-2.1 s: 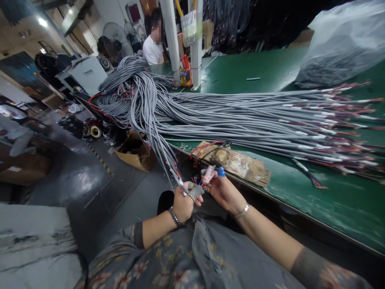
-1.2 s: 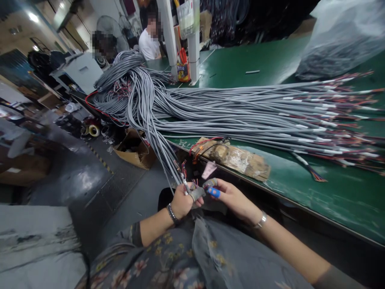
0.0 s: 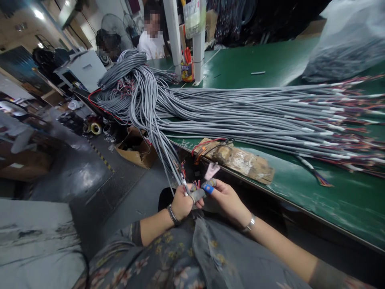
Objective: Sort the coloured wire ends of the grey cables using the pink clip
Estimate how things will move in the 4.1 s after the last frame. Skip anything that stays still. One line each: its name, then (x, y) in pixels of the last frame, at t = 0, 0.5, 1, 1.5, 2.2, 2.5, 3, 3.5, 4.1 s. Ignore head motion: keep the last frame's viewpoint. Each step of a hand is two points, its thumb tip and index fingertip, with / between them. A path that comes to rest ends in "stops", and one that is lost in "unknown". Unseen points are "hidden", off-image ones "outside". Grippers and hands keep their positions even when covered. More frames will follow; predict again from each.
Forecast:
left hand: (207, 190)/(201, 198) (210, 192)/(202, 201) (204, 187)/(201, 194) (208, 181)/(205, 190) (209, 182)/(204, 191) (206, 186)/(203, 194) (207, 182)/(204, 190) (209, 184)/(205, 192) (204, 187)/(202, 194)
right hand: (203, 185)/(206, 190) (201, 188)/(203, 190) (215, 169)/(207, 178) (220, 165)/(210, 176) (215, 163)/(203, 168) (218, 163)/(207, 171) (219, 165)/(205, 170) stops

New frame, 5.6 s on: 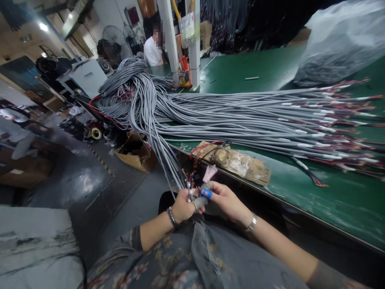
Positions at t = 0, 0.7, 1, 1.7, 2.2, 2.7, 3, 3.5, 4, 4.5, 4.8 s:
grey cables with coloured wire ends: (185, 185) (181, 185) (180, 184) (179, 184) (178, 184) (177, 182) (183, 179) stops
left hand: (213, 199)/(203, 204) (204, 190)/(200, 200) (202, 187)/(199, 197) (201, 190)/(199, 199) (199, 188)/(199, 197) (201, 187)/(198, 195) (207, 185)/(203, 193) stops
right hand: (202, 191)/(203, 194) (201, 189)/(205, 192) (201, 188)/(205, 191) (204, 185)/(205, 191) (199, 187)/(203, 190) (216, 171)/(208, 180) (214, 166)/(206, 175) (220, 165)/(206, 174) (213, 170)/(207, 176) (214, 166)/(204, 170) (220, 165)/(205, 173)

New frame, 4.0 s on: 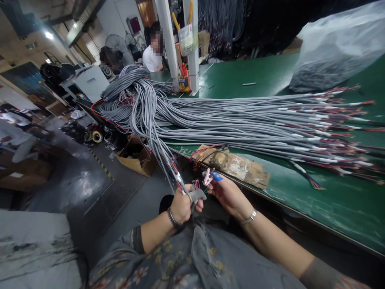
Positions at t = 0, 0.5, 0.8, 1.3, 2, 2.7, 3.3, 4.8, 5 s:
grey cables with coloured wire ends: (180, 181) (183, 181) (181, 181) (178, 182) (179, 182) (176, 189) (176, 187) (183, 204) (184, 203)
left hand: (205, 189)/(201, 197) (208, 189)/(203, 197) (206, 190)/(201, 198) (203, 186)/(200, 193) (203, 187)/(201, 195) (202, 195)/(197, 193) (205, 199)/(203, 193) (212, 221)/(211, 214) (211, 219)/(210, 212)
right hand: (213, 173)/(207, 179) (213, 170)/(204, 174) (220, 168)/(205, 176) (212, 174)/(207, 179) (217, 171)/(207, 178) (204, 190)/(206, 193) (214, 170)/(207, 177) (228, 199)/(225, 200) (227, 200)/(225, 201)

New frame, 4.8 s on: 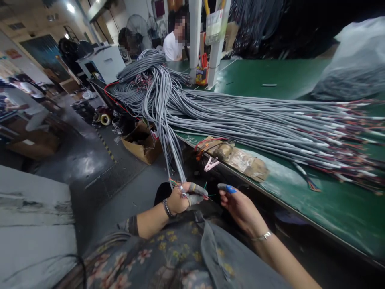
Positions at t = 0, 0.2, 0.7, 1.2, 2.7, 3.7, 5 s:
grey cables with coloured wire ends: (182, 183) (182, 183) (181, 178) (185, 186) (179, 168) (179, 175) (182, 171)
left hand: (207, 199)/(206, 196) (205, 198)/(205, 195) (202, 187)/(202, 184) (213, 200)/(215, 186) (198, 174)/(203, 174) (204, 189)/(198, 190) (201, 178)/(194, 191)
right hand: (225, 186)/(221, 188) (223, 187)/(221, 189) (221, 186)/(220, 188) (216, 198)/(216, 195) (192, 191)/(194, 191) (198, 179)/(202, 184) (205, 175)/(204, 183)

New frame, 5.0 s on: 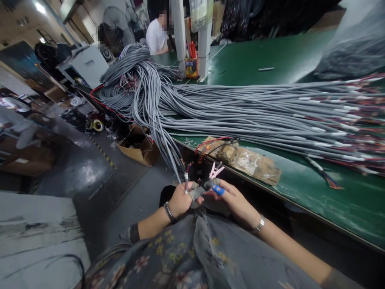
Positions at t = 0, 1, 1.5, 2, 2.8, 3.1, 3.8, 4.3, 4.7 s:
grey cables with coloured wire ends: (185, 181) (188, 179) (191, 172) (191, 174) (192, 178) (189, 174) (190, 174) (191, 173) (188, 176)
left hand: (207, 188)/(200, 201) (210, 193)/(200, 202) (217, 183)/(209, 190) (215, 184)/(206, 192) (218, 192)/(205, 200) (213, 185)/(205, 194) (214, 186)/(206, 193) (214, 185)/(206, 192) (213, 186)/(204, 196)
right hand: (211, 184)/(210, 191) (218, 177)/(216, 183) (222, 164)/(210, 174) (218, 164)/(214, 174) (224, 164)/(210, 172) (217, 167)/(211, 173) (224, 165)/(213, 174) (220, 163)/(211, 169) (221, 164)/(211, 169)

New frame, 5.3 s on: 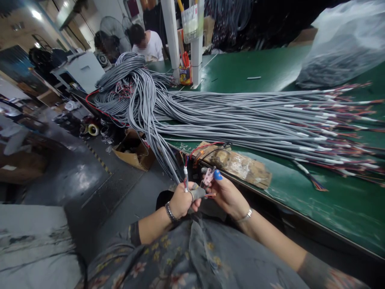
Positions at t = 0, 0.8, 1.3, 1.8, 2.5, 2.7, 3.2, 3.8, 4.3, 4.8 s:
left hand: (208, 188)/(200, 198) (207, 190)/(199, 199) (205, 192)/(198, 203) (206, 186)/(198, 197) (208, 187)/(200, 197) (207, 187)/(200, 198) (204, 190)/(198, 200) (204, 184)/(198, 194) (205, 185)/(199, 196) (206, 198)/(198, 204)
right hand: (215, 171)/(207, 178) (215, 171)/(206, 176) (214, 172)/(207, 175) (213, 173)/(207, 180) (214, 170)/(204, 172) (213, 170)/(205, 172) (213, 171)/(206, 174) (213, 170)/(206, 179) (214, 171)/(205, 173) (199, 197)/(200, 194)

